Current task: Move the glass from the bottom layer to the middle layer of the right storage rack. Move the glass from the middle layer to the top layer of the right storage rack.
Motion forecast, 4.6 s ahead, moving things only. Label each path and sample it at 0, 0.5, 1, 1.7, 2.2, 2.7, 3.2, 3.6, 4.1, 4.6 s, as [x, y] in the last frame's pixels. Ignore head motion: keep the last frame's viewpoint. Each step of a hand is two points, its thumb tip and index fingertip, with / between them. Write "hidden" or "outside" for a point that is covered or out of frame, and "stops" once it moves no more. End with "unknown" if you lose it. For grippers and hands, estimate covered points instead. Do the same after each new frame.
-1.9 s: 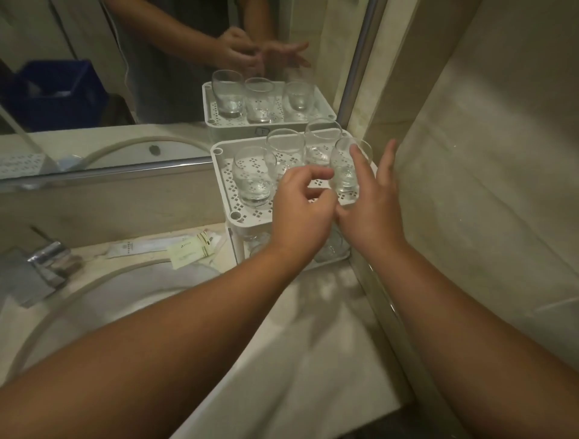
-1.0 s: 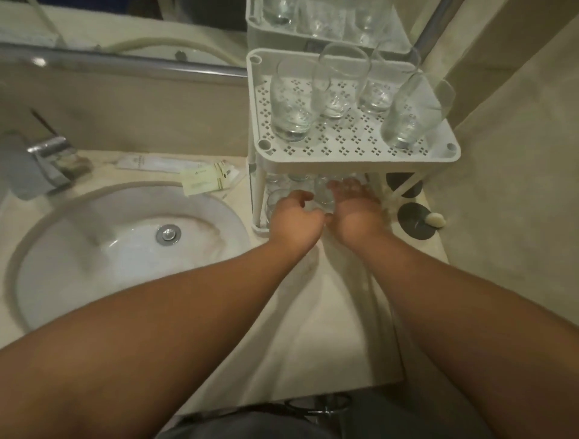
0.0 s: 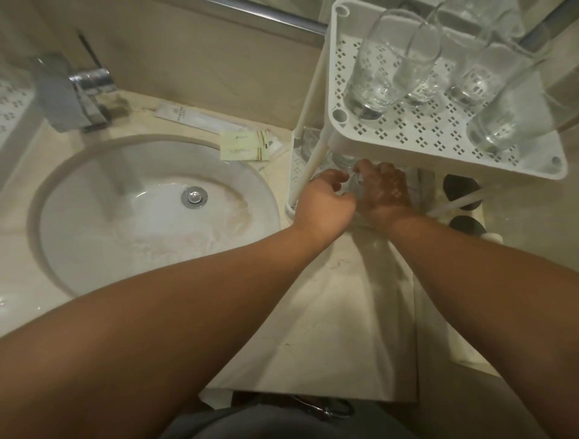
clear drinking glass: [360, 185] [374, 210] [420, 226] [534, 66] [470, 97] [457, 110] stops
left hand: [345, 192]/[345, 172] [342, 209]/[348, 186] [378, 220]/[398, 196] [520, 39]/[501, 41] [433, 79]/[431, 41] [389, 122]/[394, 101] [345, 188]/[357, 122] [297, 249]/[303, 195] [267, 281]/[271, 239] [300, 258]/[292, 229]
right hand: [359, 193]/[356, 169] [365, 223]/[379, 188] [388, 240]/[432, 193] [480, 84]/outside [451, 102]/[528, 6] [439, 111]/[505, 43] [430, 160]/[543, 85] [380, 239]/[429, 203] [332, 293]/[357, 261] [347, 261]/[361, 230]

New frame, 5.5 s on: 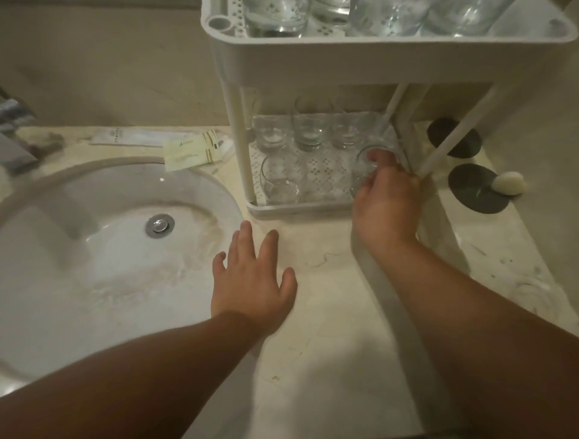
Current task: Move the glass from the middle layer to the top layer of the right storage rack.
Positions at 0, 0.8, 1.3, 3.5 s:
clear drinking glass: [373, 172] [328, 173] stops
clear drinking glass: [311, 124] [311, 124] [311, 123] [365, 168]
right hand: [372, 179]/[368, 153] [325, 180]/[324, 154] [334, 123]/[317, 115] [382, 166]/[374, 166]

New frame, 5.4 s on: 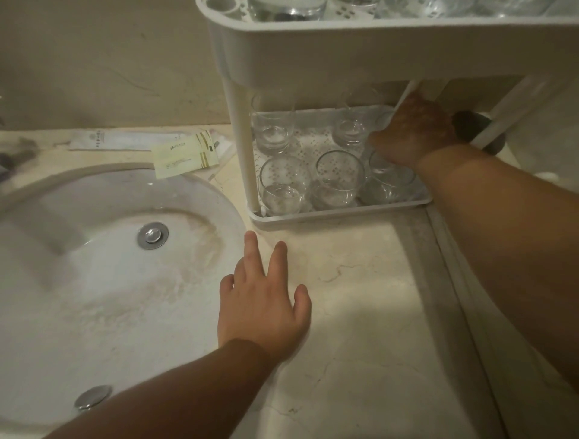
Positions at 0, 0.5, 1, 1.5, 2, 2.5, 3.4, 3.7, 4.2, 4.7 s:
clear drinking glass: [354, 121] [350, 121] [343, 125] [344, 132] hidden hidden hidden hidden [342, 138] [330, 141]
clear drinking glass: [273, 125] [273, 125] [273, 125] [273, 125] [273, 125] [270, 128] [280, 143] stops
right hand: [376, 131]/[404, 109] [340, 125]/[371, 90] [326, 124]/[341, 95] [327, 137]/[327, 111] [304, 123]/[307, 85] [251, 120]/[252, 83] [268, 136]/[257, 115] [264, 136]/[254, 120] [337, 119]/[334, 112] [313, 115]/[315, 115]

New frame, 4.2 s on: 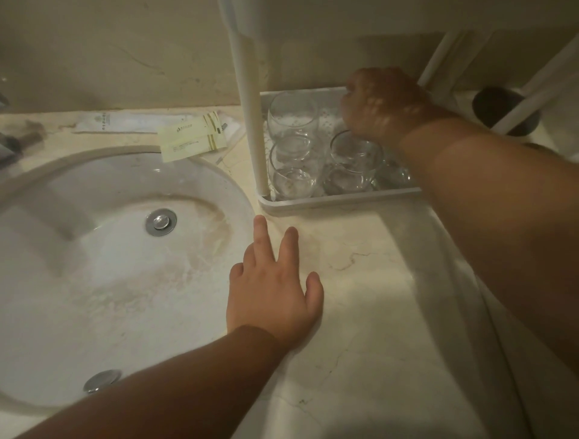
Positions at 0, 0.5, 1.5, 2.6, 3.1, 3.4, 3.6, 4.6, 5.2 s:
clear drinking glass: [357, 118] [345, 122] stops
clear drinking glass: hidden hidden [401, 116] [390, 113] [394, 113] [394, 114] [393, 113] stops
right hand: [353, 96]/[350, 90] [327, 92]/[329, 93] [389, 112]/[393, 85] [378, 114]/[376, 71] [423, 115]/[419, 103] [411, 102]/[412, 88] [405, 120]/[398, 100] [300, 165]/[300, 132] [301, 127]/[292, 112]

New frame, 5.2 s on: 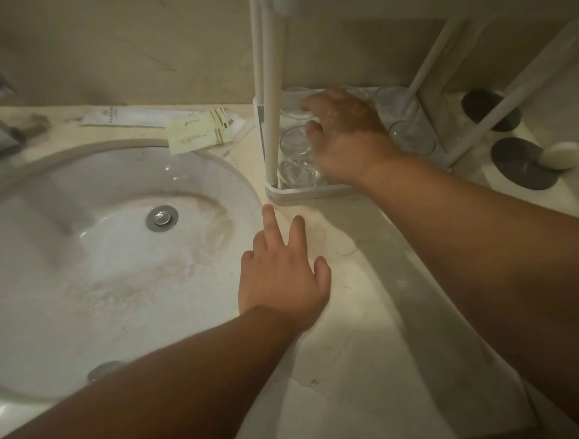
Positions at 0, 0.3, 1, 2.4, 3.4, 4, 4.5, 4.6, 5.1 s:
left hand: [316, 255]/[297, 219] [317, 256]/[296, 218] [312, 267]/[294, 224] unknown
right hand: [309, 118]/[300, 105] [326, 117]/[327, 103] [358, 188]/[365, 152] unknown

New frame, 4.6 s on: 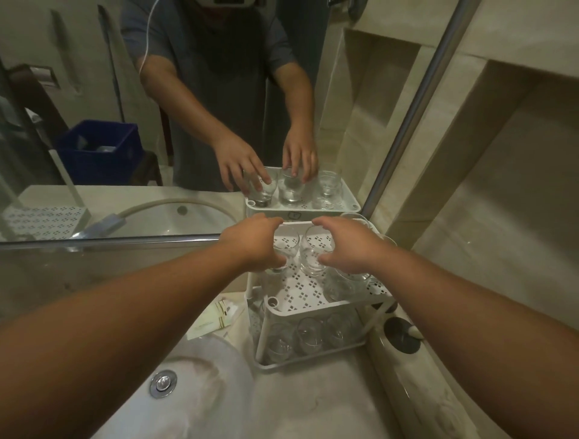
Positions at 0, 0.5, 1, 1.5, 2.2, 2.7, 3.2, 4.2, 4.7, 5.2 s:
clear drinking glass: [341, 281] [341, 281] [358, 275] [349, 271] [326, 248] [315, 234] [305, 228] [312, 230] [315, 224] [301, 229]
clear drinking glass: [284, 250] hidden hidden hidden [285, 254] [279, 251] [279, 249] [291, 247] [327, 258] [328, 261]
clear drinking glass: [318, 249] [320, 253] [322, 258] [307, 276] [298, 284] stops
left hand: [286, 259]/[283, 213] [321, 263]/[327, 238] [316, 253]/[320, 259] [295, 275]/[301, 279] [291, 247]/[302, 224] [285, 256]/[275, 218] [281, 246]/[275, 219] [284, 239]/[289, 221] [320, 248]/[319, 237] [272, 227]/[270, 218]
right hand: [317, 254]/[311, 215] [318, 261]/[323, 215] [339, 278]/[340, 232] [353, 285]/[332, 236] [332, 258]/[312, 219] [316, 247]/[302, 209] [297, 237]/[292, 201] [322, 233]/[300, 202] [321, 234]/[299, 202] [303, 235]/[291, 201]

